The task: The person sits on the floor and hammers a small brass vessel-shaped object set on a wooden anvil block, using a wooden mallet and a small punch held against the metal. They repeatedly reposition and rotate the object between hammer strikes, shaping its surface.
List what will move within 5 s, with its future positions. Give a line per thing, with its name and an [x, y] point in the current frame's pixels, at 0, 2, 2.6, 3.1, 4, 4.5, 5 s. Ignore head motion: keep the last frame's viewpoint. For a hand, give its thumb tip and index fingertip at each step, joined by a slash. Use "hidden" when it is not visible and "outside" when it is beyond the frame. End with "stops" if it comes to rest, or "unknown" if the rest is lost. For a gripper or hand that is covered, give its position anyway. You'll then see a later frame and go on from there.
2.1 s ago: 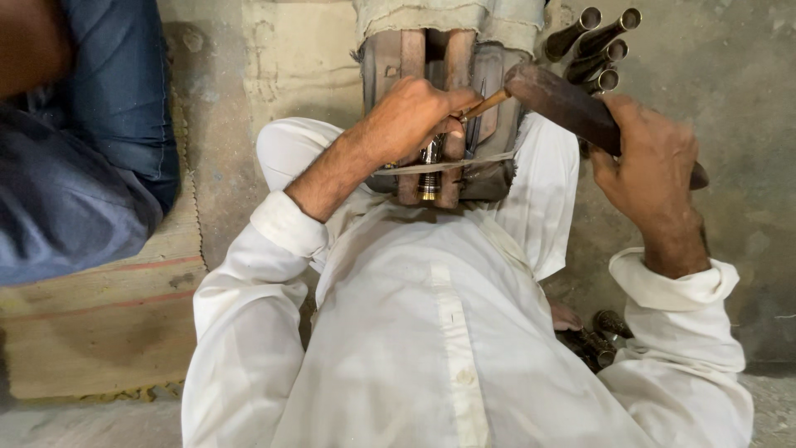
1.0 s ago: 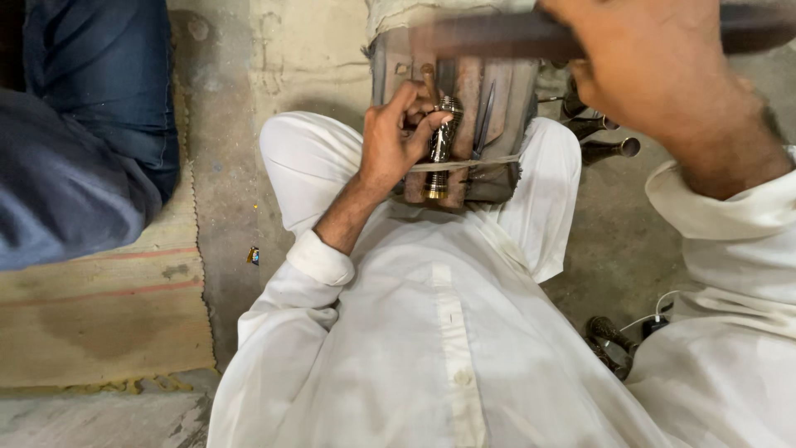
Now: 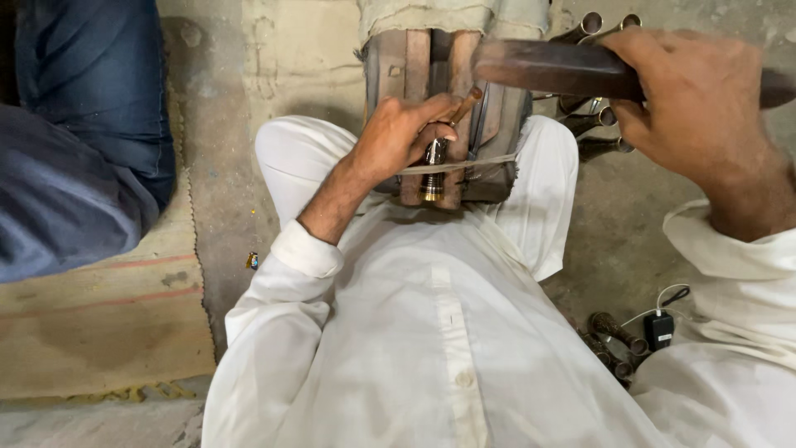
dark wooden mallet stick: [628, 75] [518, 32] [601, 38] [609, 65] [591, 96] [566, 77] [537, 54]
small wooden-handled punch: [461, 108] [405, 108] [443, 97] [463, 112] [419, 105] [412, 102] [403, 114]
left hand: [454, 134]/[457, 104] [429, 119]/[414, 107] [445, 129]/[437, 98] [453, 137]/[457, 111] [434, 123]/[426, 102] [436, 121]/[419, 108] [432, 124]/[412, 118]
right hand: [618, 93]/[614, 59] [540, 36]/[499, 7] [612, 57]/[590, 28] [609, 99]/[616, 65] [589, 111]/[586, 79] unknown

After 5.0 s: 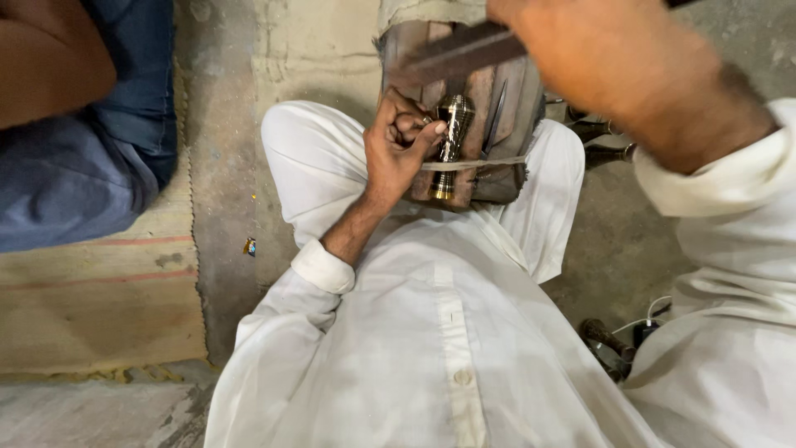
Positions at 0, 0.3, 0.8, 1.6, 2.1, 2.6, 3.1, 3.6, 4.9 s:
dark wooden mallet stick: [551, 57] [533, 39] [560, 168] [554, 156] [542, 166] [536, 195] [567, 181] [543, 195] [608, 180]
small wooden-handled punch: [410, 107] [412, 130] [486, 179] [486, 157] [413, 79] [470, 130] [468, 137] [486, 146] [473, 144]
small engraved brass vase: [450, 144] [450, 144] [451, 138] [453, 125] [449, 156] stops
left hand: [439, 120]/[419, 113] [436, 143]/[425, 135] [489, 189]/[493, 168] [489, 169]/[491, 145] [428, 117]/[427, 87] [457, 150]/[463, 124] [446, 142]/[464, 134] [463, 154]/[483, 137] [447, 143]/[469, 135]

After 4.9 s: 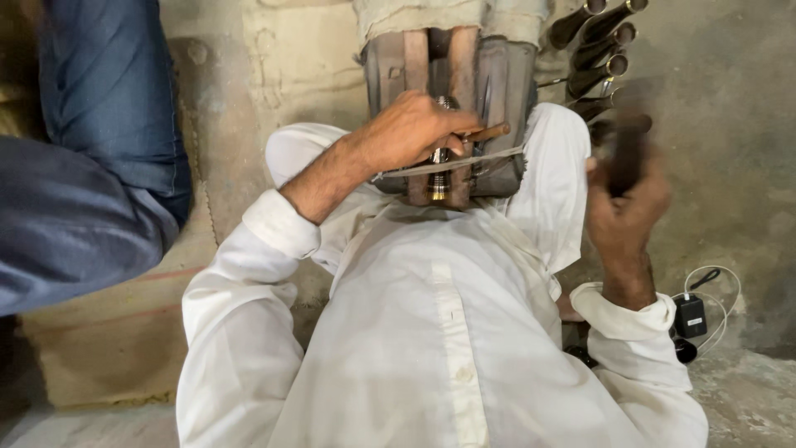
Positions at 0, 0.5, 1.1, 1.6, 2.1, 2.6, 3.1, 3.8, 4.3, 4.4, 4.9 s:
dark wooden mallet stick: [626, 152] [563, 155] [596, 95] [601, 132] [613, 165] [594, 162] [565, 161] [561, 152] [575, 94] [582, 100] [595, 92]
small wooden-handled punch: [479, 136] [435, 111] [463, 114] [483, 132] [477, 149] [487, 133] [486, 130] [439, 114] [452, 120] [453, 117] [464, 111]
left hand: [453, 138]/[473, 127] [445, 133]/[434, 111] [459, 137]/[456, 112] [469, 151]/[482, 127] [455, 149]/[479, 134] [469, 150]/[479, 123] [466, 147]/[480, 120] [445, 136]/[434, 106] [448, 138]/[443, 117] [450, 134]/[446, 112] [456, 134]/[455, 110]
right hand: [586, 168]/[606, 143] [548, 177]/[564, 147] [591, 103]/[589, 73] [588, 145]/[605, 125] [576, 177]/[598, 155] [553, 171]/[577, 152] [555, 175]/[575, 153] [555, 167]/[565, 140] [580, 104]/[573, 79] [586, 106]/[578, 80] [583, 117]/[597, 94]

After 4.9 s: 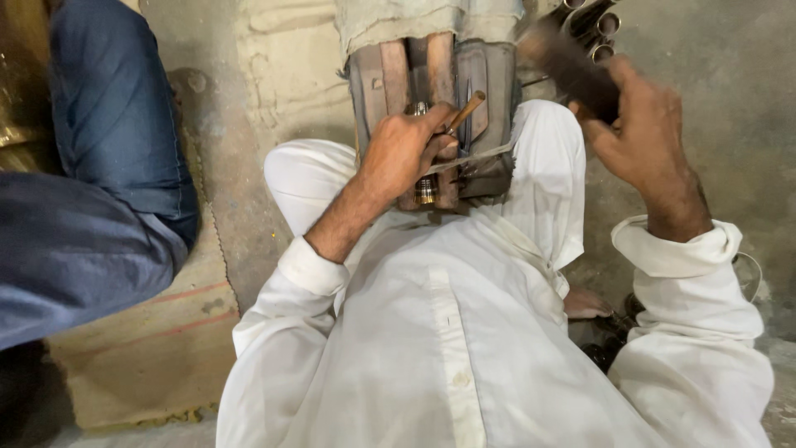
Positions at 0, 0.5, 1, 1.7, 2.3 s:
dark wooden mallet stick: [591, 85] [592, 103] [581, 144] [443, 98] [476, 91]
small wooden-handled punch: [460, 116] [469, 122] [481, 129] [371, 121] [412, 114]
small engraved brass vase: [425, 168] [425, 168] [425, 168] [423, 151] [433, 152]
left hand: [454, 139]/[451, 115] [459, 143]/[459, 121] [460, 152]/[470, 123] [390, 147]/[384, 126] [426, 142]/[420, 118]
right hand: [581, 111]/[593, 86] [586, 129]/[595, 104] [564, 157]/[583, 131] [426, 121]/[445, 95] [455, 125]/[465, 99]

